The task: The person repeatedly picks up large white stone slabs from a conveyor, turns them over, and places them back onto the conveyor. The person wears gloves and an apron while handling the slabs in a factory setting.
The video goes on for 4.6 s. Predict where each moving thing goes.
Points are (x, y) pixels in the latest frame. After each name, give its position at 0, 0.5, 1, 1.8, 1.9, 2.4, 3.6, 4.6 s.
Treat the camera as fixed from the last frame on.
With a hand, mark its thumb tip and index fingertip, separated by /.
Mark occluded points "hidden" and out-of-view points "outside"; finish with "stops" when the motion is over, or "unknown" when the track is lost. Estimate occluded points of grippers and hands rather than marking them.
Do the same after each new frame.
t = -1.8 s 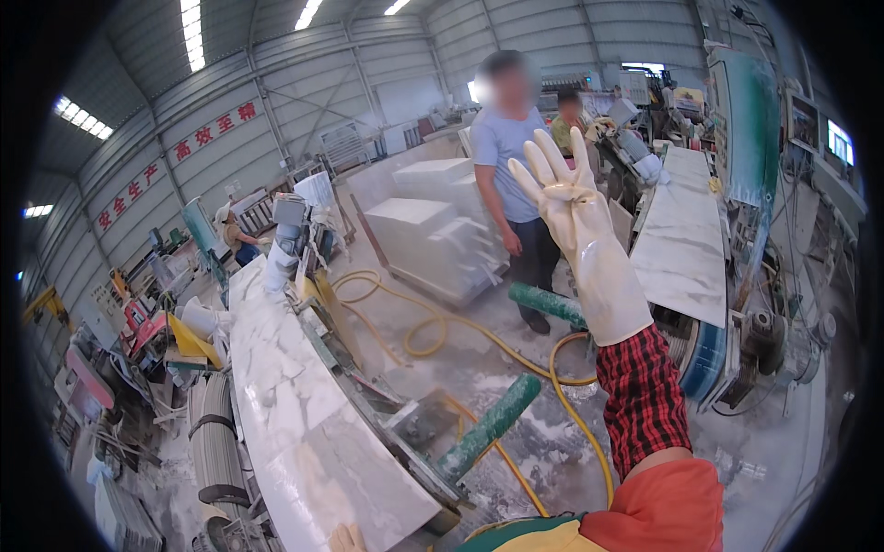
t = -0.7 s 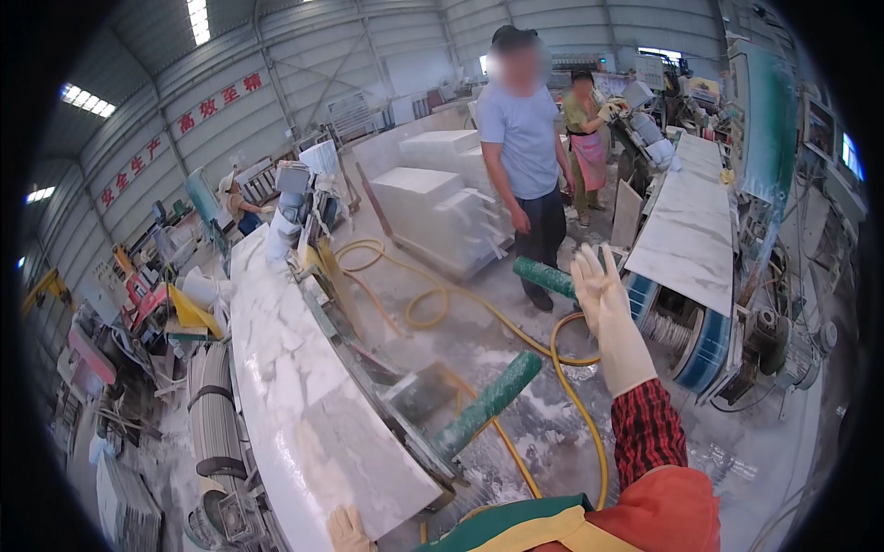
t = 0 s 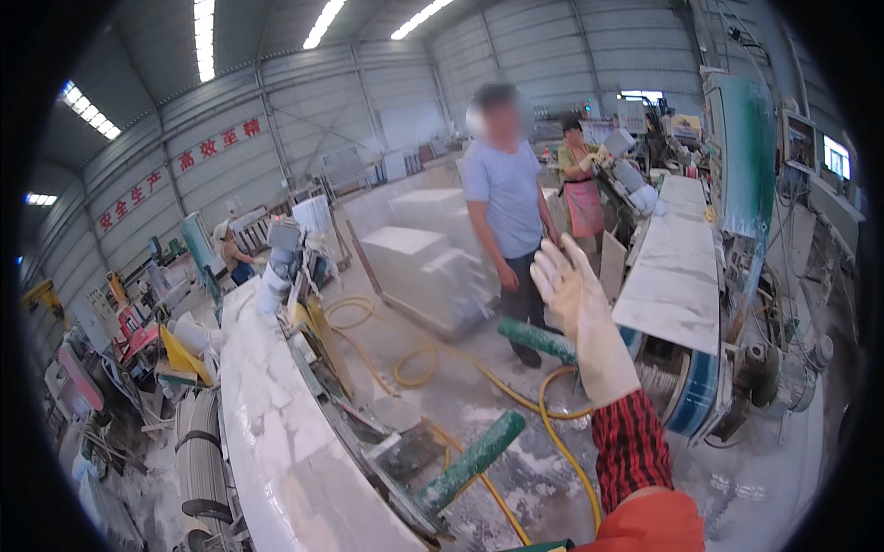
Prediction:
white polished stone slab with grey and beige veining: (345, 519) (345, 519) (345, 519) (345, 519) (345, 519) (345, 519) (351, 540) (389, 483)
left hand: outside outside outside outside outside outside (281, 506)/(273, 494) (266, 467)/(260, 480)
right hand: (572, 258)/(559, 238) (574, 298)/(571, 292) (585, 440)/(586, 433) (501, 348)/(495, 336) (505, 350)/(503, 342) (476, 345)/(472, 329) outside (519, 534)/(524, 522)

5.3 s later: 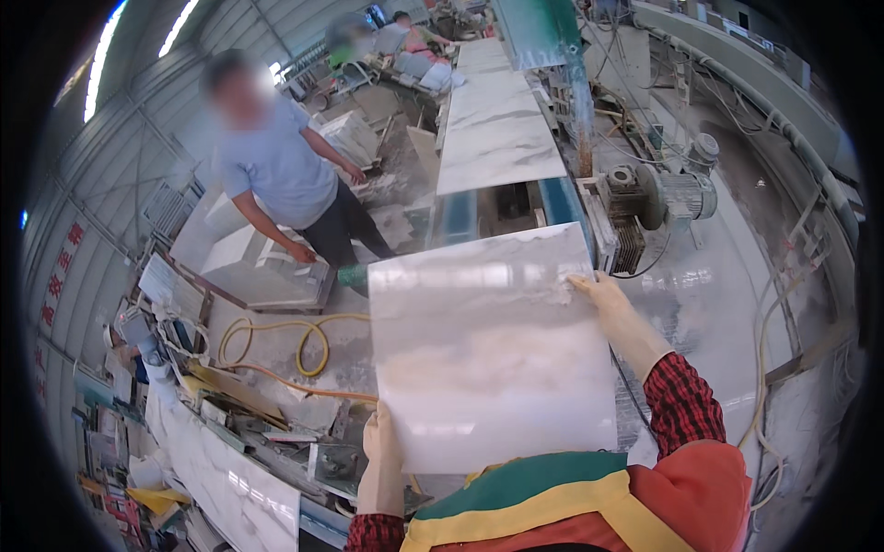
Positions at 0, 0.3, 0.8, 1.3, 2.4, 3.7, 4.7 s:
white polished stone slab with grey and beige veining: (490, 352) (501, 312) (482, 261) (480, 243) (497, 229) (477, 209) (485, 206)
left hand: (379, 401)/(389, 410) (404, 353)/(406, 366) (414, 304)/(421, 319) (423, 281)/(432, 297) (432, 270)/(437, 286) (471, 210)/(468, 191) (473, 214)/(468, 199)
right hand: (570, 279)/(574, 275) (578, 265)/(580, 268) (590, 258)/(581, 244) (597, 303)/(606, 304) (600, 279)/(612, 289) (516, 192)/(520, 170) (515, 192)/(519, 167)

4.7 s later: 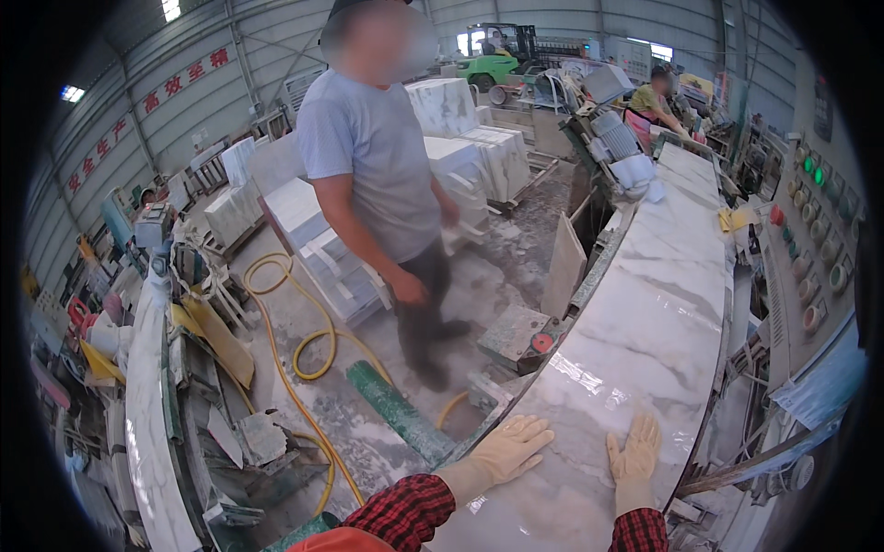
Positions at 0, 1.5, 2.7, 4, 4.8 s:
white polished stone slab with grey and beige veining: (550, 490) (567, 484) (559, 497) (567, 481) (573, 473)
left hand: (538, 456)/(550, 432) (545, 438)/(553, 422) outside outside outside
right hand: (611, 441)/(643, 413) (599, 462)/(628, 441) (479, 519)/(487, 494) outside/(570, 533) outside/(585, 532)

